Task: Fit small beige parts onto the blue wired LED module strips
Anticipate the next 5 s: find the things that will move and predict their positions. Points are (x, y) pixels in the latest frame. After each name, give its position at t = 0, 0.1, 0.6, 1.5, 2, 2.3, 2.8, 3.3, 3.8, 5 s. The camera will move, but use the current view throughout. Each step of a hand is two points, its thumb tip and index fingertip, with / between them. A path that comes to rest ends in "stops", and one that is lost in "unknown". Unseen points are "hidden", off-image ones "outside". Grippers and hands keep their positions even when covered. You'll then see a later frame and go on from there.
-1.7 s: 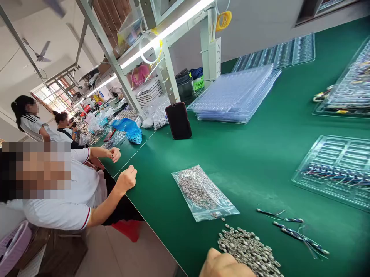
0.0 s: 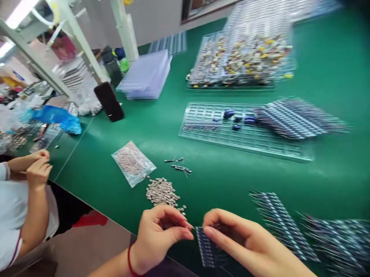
left hand: (199, 237)/(186, 225) (197, 233)/(185, 223) (199, 236)/(189, 226) (202, 237)/(198, 234) (202, 235)/(198, 232) (204, 237)/(197, 233) (204, 235)/(199, 233) (197, 235)/(200, 228) (192, 233)/(201, 230) (191, 232)/(191, 236)

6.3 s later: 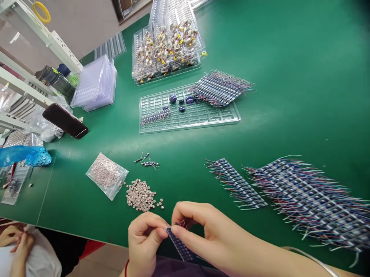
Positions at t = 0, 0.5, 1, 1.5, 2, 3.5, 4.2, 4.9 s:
blue wired LED module strip: (181, 246) (181, 245) (180, 246) (180, 246) (182, 246) (187, 258) (188, 261) (186, 257)
left hand: (165, 230)/(167, 233) (164, 229)/(167, 233) (163, 230)/(166, 233) (163, 230)/(167, 234) (166, 232)/(168, 235) (175, 249)/(174, 252) (176, 246)/(174, 258) (164, 233)/(165, 236)
right hand: (171, 226)/(181, 238) (171, 226)/(180, 239) (169, 226)/(179, 237) (170, 226)/(180, 238) (173, 227)/(182, 241) (179, 242)/(181, 256) (180, 245)/(182, 258) (167, 239)/(176, 235)

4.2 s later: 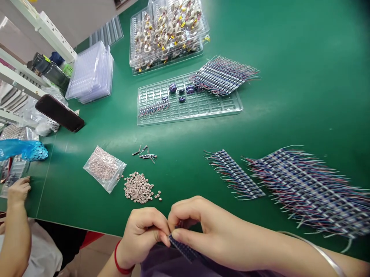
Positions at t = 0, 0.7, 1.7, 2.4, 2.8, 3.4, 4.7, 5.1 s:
blue wired LED module strip: (184, 249) (182, 246) (172, 233) (176, 240) (177, 211) (175, 204) (172, 219) (171, 218)
single wired LED module: hidden hidden hidden (163, 218) (141, 153) stops
left hand: (173, 236)/(170, 247) (161, 224)/(162, 226) (157, 218)/(163, 222) (157, 213)/(162, 218) (138, 167)/(142, 161) (156, 195)/(158, 198) (165, 215)/(152, 204) (164, 214)/(153, 205)
right hand: (177, 235)/(178, 247) (163, 229)/(172, 226) (163, 222)/(169, 222) (168, 223)/(171, 226) (171, 197)/(177, 201) (169, 189)/(176, 195) (167, 207)/(169, 213) (168, 204)/(172, 214)

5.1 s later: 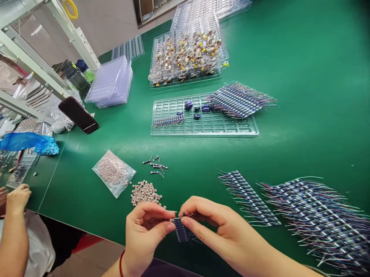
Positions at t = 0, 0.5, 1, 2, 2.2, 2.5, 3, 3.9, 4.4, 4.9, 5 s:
blue wired LED module strip: (182, 230) (181, 229) (180, 229) (179, 227) (183, 231) (183, 230) (187, 234) (188, 236) (189, 236) stops
left hand: (175, 225)/(164, 214) (173, 223)/(168, 217) (168, 219)/(168, 217) (171, 222)/(170, 220) (171, 220)/(172, 219) (170, 219)/(174, 220) (171, 219)/(175, 225) (172, 219)/(177, 225) stops
right hand: (181, 216)/(183, 226) (182, 216)/(184, 227) (182, 216)/(183, 227) (180, 217)/(181, 227) (180, 217)/(184, 228) (179, 214)/(186, 228) (177, 216)/(189, 229) stops

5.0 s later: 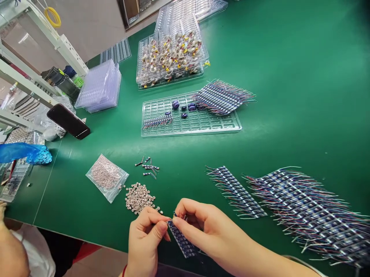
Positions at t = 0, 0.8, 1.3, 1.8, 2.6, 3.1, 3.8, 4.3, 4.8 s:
blue wired LED module strip: (182, 239) (182, 241) (215, 197) (211, 204) (190, 237) (186, 242) (185, 244) (200, 207) (200, 212)
small beige part: hidden (172, 206) (172, 206) (176, 222) (172, 225) (171, 229) (172, 231) (163, 202) (164, 204)
left hand: (166, 221)/(170, 227) (166, 223)/(168, 230) (165, 214)/(170, 215) (171, 220)/(173, 219) (169, 230)/(170, 228) (172, 233)/(169, 228) (174, 232)/(172, 231) (157, 211)/(160, 210) (160, 204)/(163, 205)
right hand: (169, 219)/(181, 229) (169, 222)/(181, 233) (212, 174)/(215, 184) (203, 181)/(210, 192) (178, 217)/(190, 231) (175, 222)/(187, 240) (175, 224)/(185, 239) (190, 186)/(195, 196) (191, 188)/(196, 201)

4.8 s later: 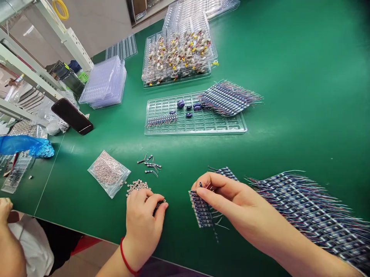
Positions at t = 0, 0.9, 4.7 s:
blue wired LED module strip: (202, 209) (187, 228) hidden
small beige part: (165, 201) (171, 214) hidden
left hand: (160, 200)/(163, 202) (168, 217)/(165, 210) (82, 209)/(83, 204)
right hand: (194, 186)/(198, 198) (178, 210)/(186, 223) unknown

